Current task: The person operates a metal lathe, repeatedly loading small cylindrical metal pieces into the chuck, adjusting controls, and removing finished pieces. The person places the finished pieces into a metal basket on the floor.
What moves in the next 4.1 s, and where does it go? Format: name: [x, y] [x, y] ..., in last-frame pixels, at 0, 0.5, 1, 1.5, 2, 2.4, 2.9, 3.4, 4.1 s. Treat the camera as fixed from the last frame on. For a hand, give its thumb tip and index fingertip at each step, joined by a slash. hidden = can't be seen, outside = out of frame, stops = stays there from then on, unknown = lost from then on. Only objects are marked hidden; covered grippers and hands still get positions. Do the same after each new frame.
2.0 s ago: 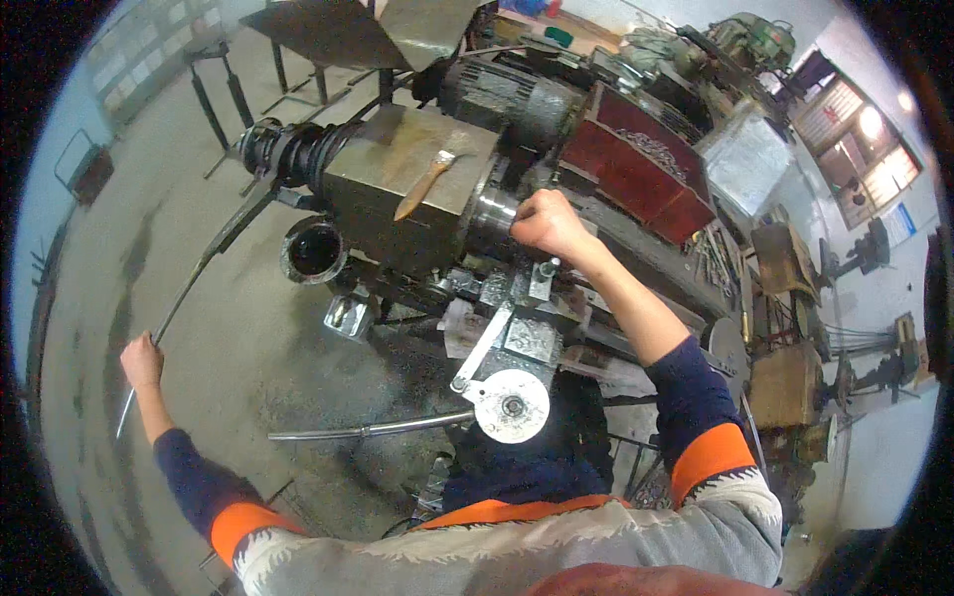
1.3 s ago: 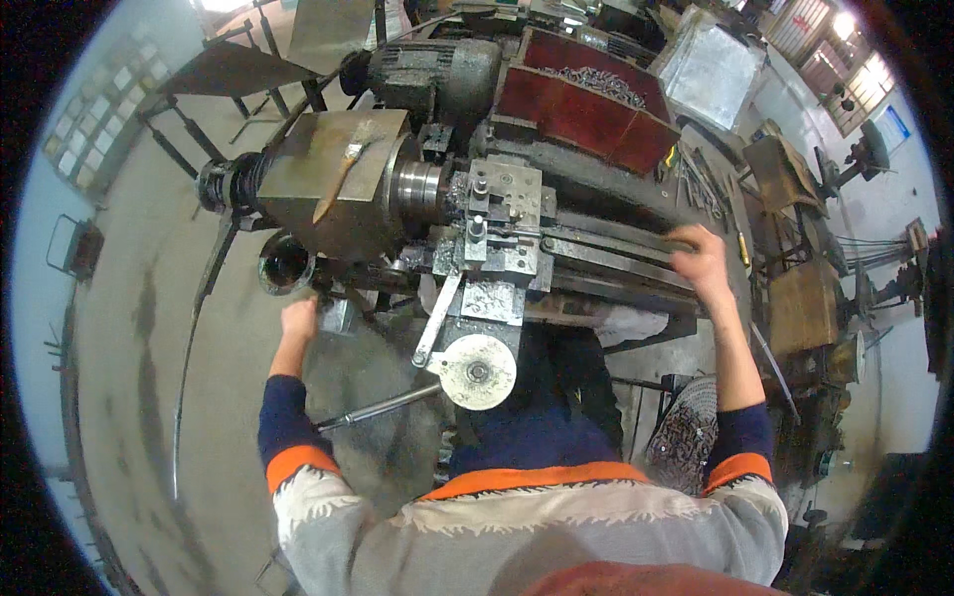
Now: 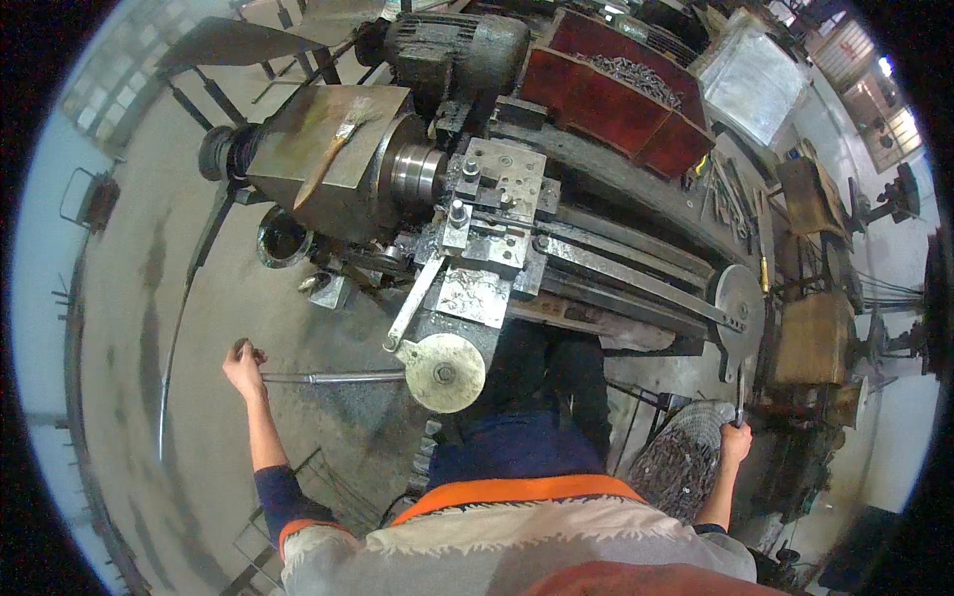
long curved steel collet lever: [185, 302] [185, 302] [185, 302] [185, 302] [185, 302] [185, 302] [185, 302] [189, 307] [242, 288]
steel cross-slide lever with pale disc: [328, 377] [327, 363] [344, 316] [338, 314] stops
steel carriage lever with gray disc: [739, 402] [759, 383] [744, 397] [764, 373] [786, 389] stops
small motor switch handle: [312, 283] [312, 283] hidden hidden hidden [324, 285] [300, 297] [303, 303] hidden
small cylindrical metal piece: [447, 177] [447, 177] [447, 177] [447, 177] [447, 177] [447, 177] [447, 177] [428, 171] [523, 274]
left hand: [246, 344]/[247, 339] [252, 323]/[250, 321] [283, 243]/[282, 240] [282, 243]/[279, 240] [270, 275]/[269, 275] [327, 272]/[320, 284] [309, 295]/[300, 286] [181, 368]/[174, 378] [305, 333]/[300, 317]
right hand: [730, 428]/[735, 427] [758, 398]/[765, 402] [736, 421]/[742, 426] [767, 384]/[773, 389] [730, 399]/[749, 392] [722, 404]/[730, 397] [709, 269]/[712, 244] [445, 188]/[444, 178] [547, 338]/[524, 288]

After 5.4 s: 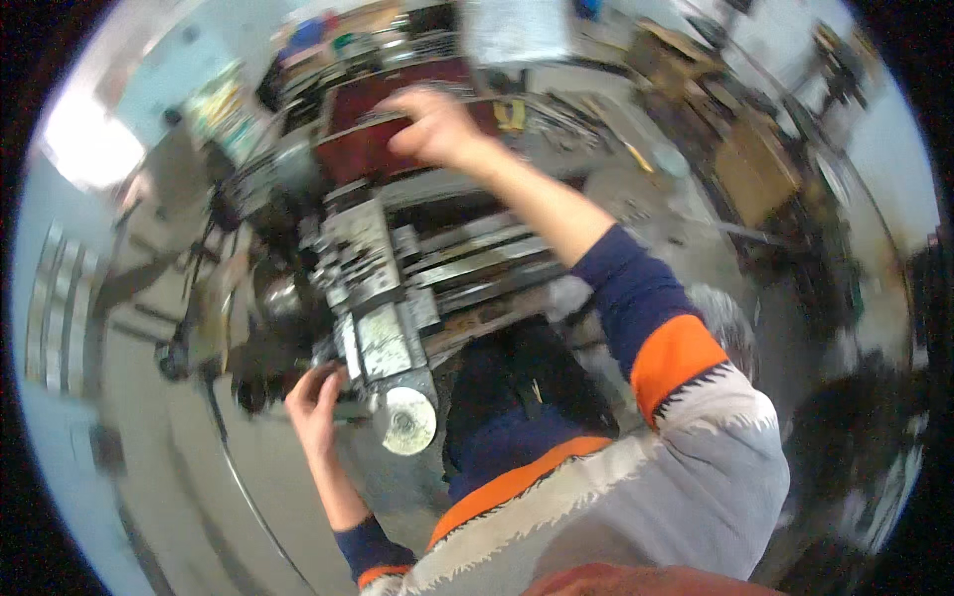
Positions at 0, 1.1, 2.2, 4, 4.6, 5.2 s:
long curved steel collet lever: [228, 454] [228, 454] [228, 454] [242, 483] [211, 499] [213, 491]
small cylindrical metal piece: hidden [687, 341] [550, 269] [311, 282] [314, 277] [313, 290]
left hand: [333, 378]/[331, 367] [318, 397]/[306, 383] [390, 328]/[383, 311] [287, 538]/[283, 543] [218, 535]/[216, 534] [305, 434]/[300, 434]
right hand: [400, 140]/[387, 108] [689, 338]/[696, 338] [571, 311]/[551, 280] [321, 296]/[316, 288] [324, 276]/[323, 272] [446, 249]/[420, 238]

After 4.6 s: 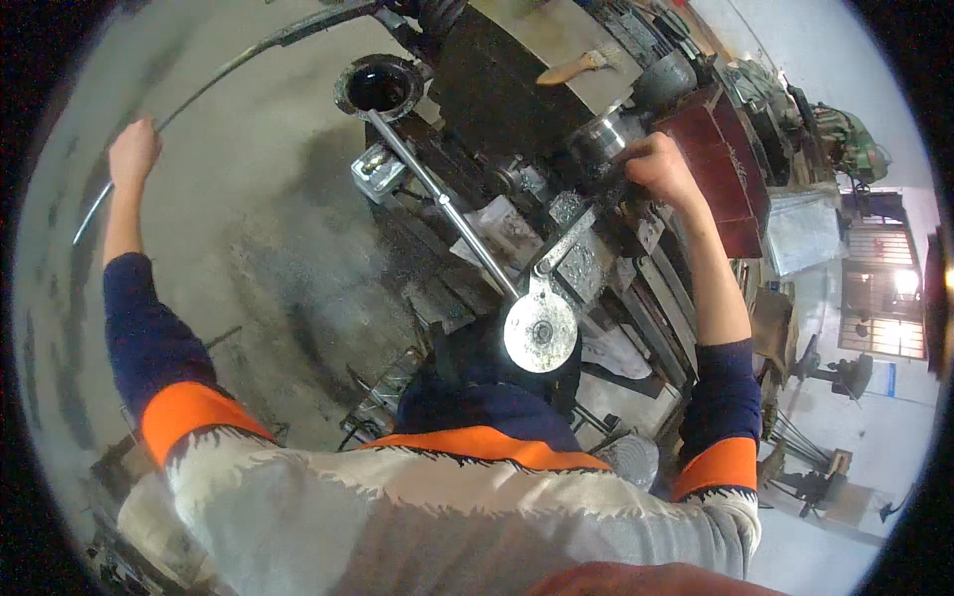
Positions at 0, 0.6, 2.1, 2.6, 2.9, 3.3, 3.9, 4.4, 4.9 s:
long curved steel collet lever: [194, 97] [231, 91] stops
steel cross-slide lever with pale disc: [443, 201] [443, 201] [470, 225] [472, 230] [459, 259] [426, 290] [455, 294] [416, 309] [428, 313]
steel carriage lever with gray disc: [709, 452] [709, 452] [672, 452] [676, 450] [689, 446] [675, 451] [676, 450] [698, 441] [711, 464]
left hand: [145, 137]/[145, 132] [346, 165]/[340, 159] [387, 119]/[384, 121] [367, 116]/[365, 120] [307, 156]/[308, 165] [262, 228]/[269, 230] [265, 220]/[273, 223] [228, 237]/[224, 244] [362, 160]/[351, 152]
right hand: [633, 167]/[623, 156] [695, 290]/[697, 263] [652, 470]/[654, 474] [660, 463]/[664, 467] [677, 453]/[680, 460] [658, 471]/[655, 478] [653, 469]/[654, 477] [686, 449]/[693, 454] [650, 444]/[662, 440]

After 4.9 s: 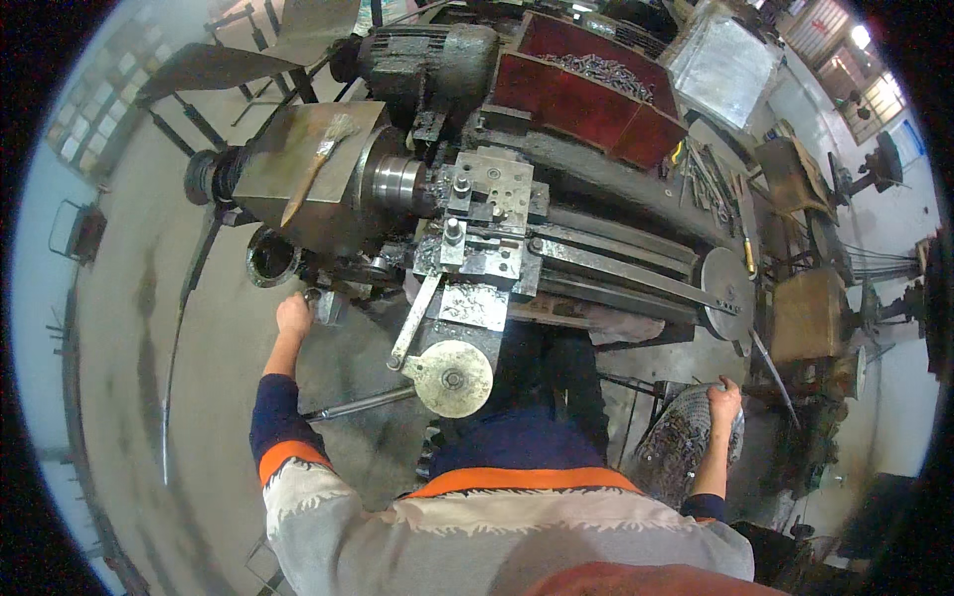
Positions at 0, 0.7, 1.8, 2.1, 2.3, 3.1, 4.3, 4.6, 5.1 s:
long curved steel collet lever: [179, 319] [179, 319] [179, 319] [179, 319] [179, 319] [220, 348] [176, 321] stops
small cylindrical metal piece: [428, 186] [428, 186] [401, 242] [441, 245] [433, 253] [428, 181] stops
left hand: [313, 301]/[303, 300] [236, 320]/[229, 311] [352, 257]/[378, 272] [433, 235]/[452, 253] [433, 249]/[432, 270] [243, 462]/[232, 463] [304, 304]/[295, 301] [307, 301]/[304, 299] [281, 357]/[272, 341]
right hand: [714, 391]/[727, 378] [582, 198]/[570, 168] [459, 273]/[421, 254] [471, 282]/[444, 261] [466, 288]/[444, 271] [436, 192]/[438, 183] [556, 196]/[547, 175] [710, 290]/[709, 276] [757, 369]/[768, 356]

